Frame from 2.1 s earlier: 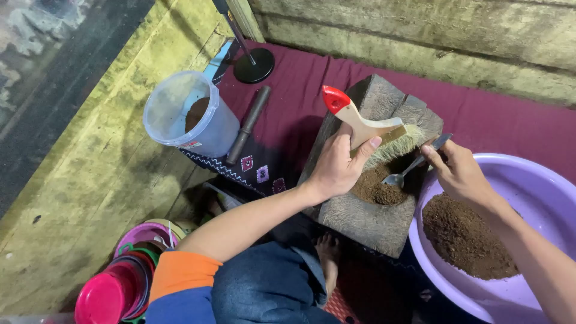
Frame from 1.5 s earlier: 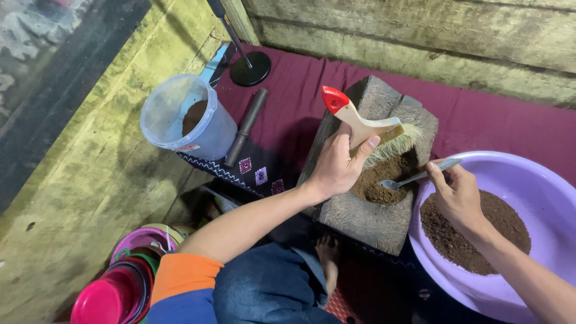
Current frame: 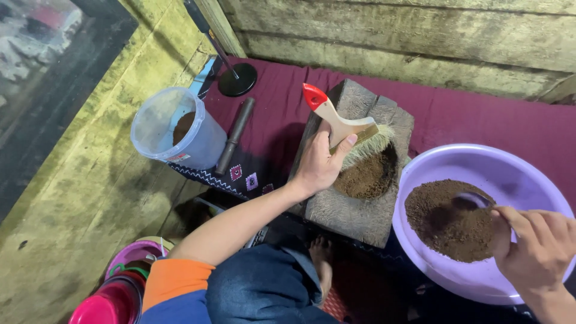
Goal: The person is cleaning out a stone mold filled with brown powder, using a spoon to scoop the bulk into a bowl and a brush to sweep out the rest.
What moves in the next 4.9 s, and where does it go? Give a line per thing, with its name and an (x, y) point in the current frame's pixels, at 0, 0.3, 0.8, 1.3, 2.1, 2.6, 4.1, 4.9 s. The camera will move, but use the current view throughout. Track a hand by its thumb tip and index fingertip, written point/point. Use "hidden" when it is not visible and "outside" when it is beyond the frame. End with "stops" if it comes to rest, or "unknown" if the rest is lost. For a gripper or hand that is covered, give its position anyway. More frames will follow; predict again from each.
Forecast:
wooden brush with red-tipped handle: (345, 128) (344, 127) (344, 128) (344, 128) (366, 145) (439, 194) (329, 100) (338, 103)
metal spoon: (486, 206) (486, 191) (445, 180) (445, 189) (470, 205) (491, 220) (415, 154) (398, 155)
left hand: (350, 138)/(344, 134) (351, 138)/(344, 135) (351, 139)/(345, 131) (352, 138)/(344, 136) (372, 161)/(365, 152) (428, 208)/(430, 195) (343, 111)/(327, 96) (351, 114)/(342, 102)
right hand: (501, 210)/(505, 208) (495, 193)/(497, 193) (458, 180)/(460, 179) (458, 191)/(459, 187) (494, 216)/(496, 212) (513, 225)/(509, 223) (430, 161)/(425, 157) (401, 146)/(404, 148)

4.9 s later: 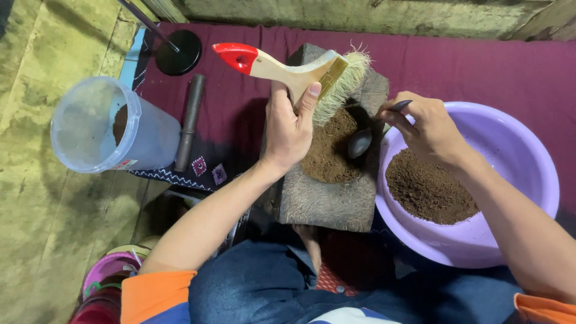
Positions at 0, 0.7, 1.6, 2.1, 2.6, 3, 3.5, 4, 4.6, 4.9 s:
wooden brush with red-tipped handle: (301, 76) (309, 76) (342, 120) (382, 146) (386, 167) (378, 129) (408, 146) (411, 143) (373, 115) (350, 105)
metal spoon: (376, 125) (373, 150) (434, 154) (482, 162) (491, 170) (483, 179) (487, 184) (489, 188) (495, 185) (493, 179)
left hand: (318, 89)/(305, 74) (320, 92)/(311, 76) (345, 142)/(345, 118) (362, 158)/(365, 153) (365, 178)/(367, 166) (371, 145)/(371, 130) (394, 144)/(398, 142) (392, 137)/(402, 129) (370, 125)/(369, 103) (357, 120)/(339, 108)
right hand: (379, 115)/(382, 115) (388, 132)/(386, 150) (454, 143)/(442, 146) (509, 155)/(496, 157) (519, 166)/(508, 166) (495, 194)/(499, 190) (501, 197)/(504, 192) (506, 195)/(505, 190) (512, 195)/(511, 194) (519, 186)/(516, 182)

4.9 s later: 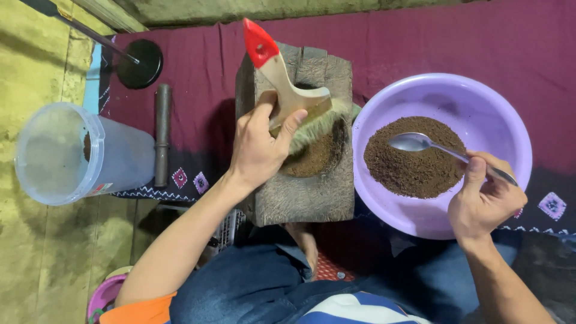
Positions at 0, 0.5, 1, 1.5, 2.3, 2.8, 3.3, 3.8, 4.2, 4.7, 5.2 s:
wooden brush with red-tipped handle: (293, 97) (302, 108) (292, 103) (287, 105) (232, 102) (218, 111) (217, 122) (227, 110) (226, 109) (217, 115) (211, 114)
metal spoon: (450, 151) (394, 146) (340, 157) (370, 128) (343, 123) (328, 106) (301, 94) (298, 95) (296, 96) (293, 92) (292, 103)
left hand: (301, 113)/(285, 101) (317, 125)/(301, 128) (315, 113)/(296, 120) (310, 110)/(292, 108) (256, 96)/(236, 90) (240, 104)/(207, 76) (229, 108)/(217, 114) (244, 108)/(236, 110) (240, 110)/(236, 107) (233, 106)/(226, 107) (226, 104)/(219, 106)
right hand: (474, 156)/(472, 152) (407, 166)/(404, 159) (348, 169)/(345, 164) (385, 149)/(379, 138) (357, 133)/(359, 126) (341, 120)/(340, 110) (329, 116)/(312, 87) (327, 119)/(310, 91) (322, 119)/(305, 95) (311, 106)/(309, 99) (297, 125)/(297, 122)

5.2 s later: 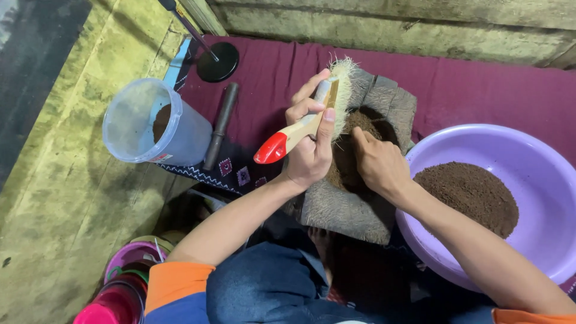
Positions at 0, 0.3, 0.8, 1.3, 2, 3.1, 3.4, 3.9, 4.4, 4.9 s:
wooden brush with red-tipped handle: (315, 115) (315, 116) (319, 117) (319, 114) (314, 124) (334, 113) (335, 108) stops
metal spoon: (362, 125) (360, 131) (349, 140) (360, 117) (357, 123) (355, 128) (345, 140) (347, 125) (344, 122) (348, 137)
left hand: (331, 109)/(324, 110) (329, 110)/(322, 108) (334, 114)/(326, 106) (331, 111)/(323, 108) (330, 120)/(320, 119) (335, 111)/(325, 80) (334, 105)/(326, 79) (333, 113)/(323, 86) stops
right hand: (361, 146)/(361, 143) (377, 143)/(373, 135) (362, 152)/(361, 143) (370, 139)/(370, 132) (362, 136)/(367, 137) (361, 130)/(365, 127) (352, 149)/(357, 148) (350, 140)/(350, 131) (348, 138)/(344, 128) (357, 140)/(364, 138)

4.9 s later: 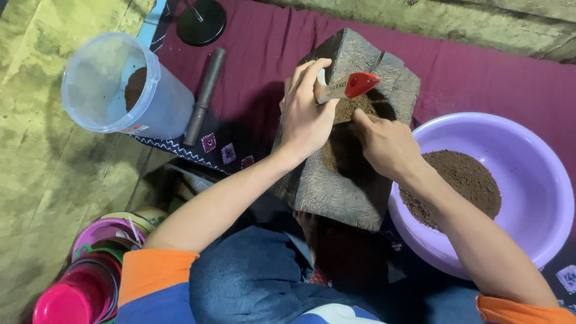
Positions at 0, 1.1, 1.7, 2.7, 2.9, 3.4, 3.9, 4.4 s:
metal spoon: (346, 121) (339, 153) (339, 149) (361, 136) (349, 115) (338, 157) (337, 122) (352, 108)
right hand: (355, 126)/(362, 124) (358, 148)/(353, 144) (354, 147)/(352, 142) (380, 142)/(374, 133) (350, 121)/(355, 121) (356, 154)/(350, 150) (340, 135)/(347, 133) (355, 120)/(363, 121)

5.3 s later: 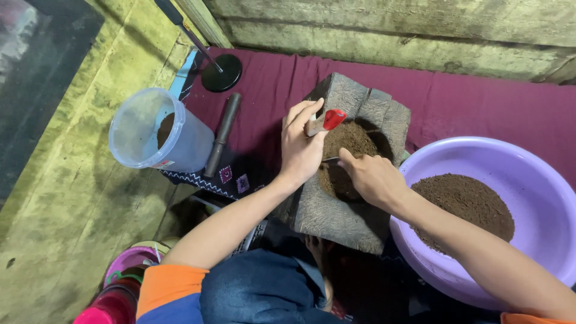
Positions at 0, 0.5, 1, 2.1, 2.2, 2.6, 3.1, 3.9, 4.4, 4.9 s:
metal spoon: (334, 158) (343, 139) (351, 142) (352, 127) (348, 133) (338, 157) (345, 139) (350, 137) (336, 144) (344, 135)
right hand: (347, 163)/(349, 165) (348, 145)/(356, 149) (361, 155)/(364, 153) (359, 141)/(363, 140) (351, 145)/(358, 145) (349, 167)/(353, 167) (341, 143)/(351, 148) (358, 150)/(364, 148) (352, 165)/(348, 155) (355, 155)/(356, 147)

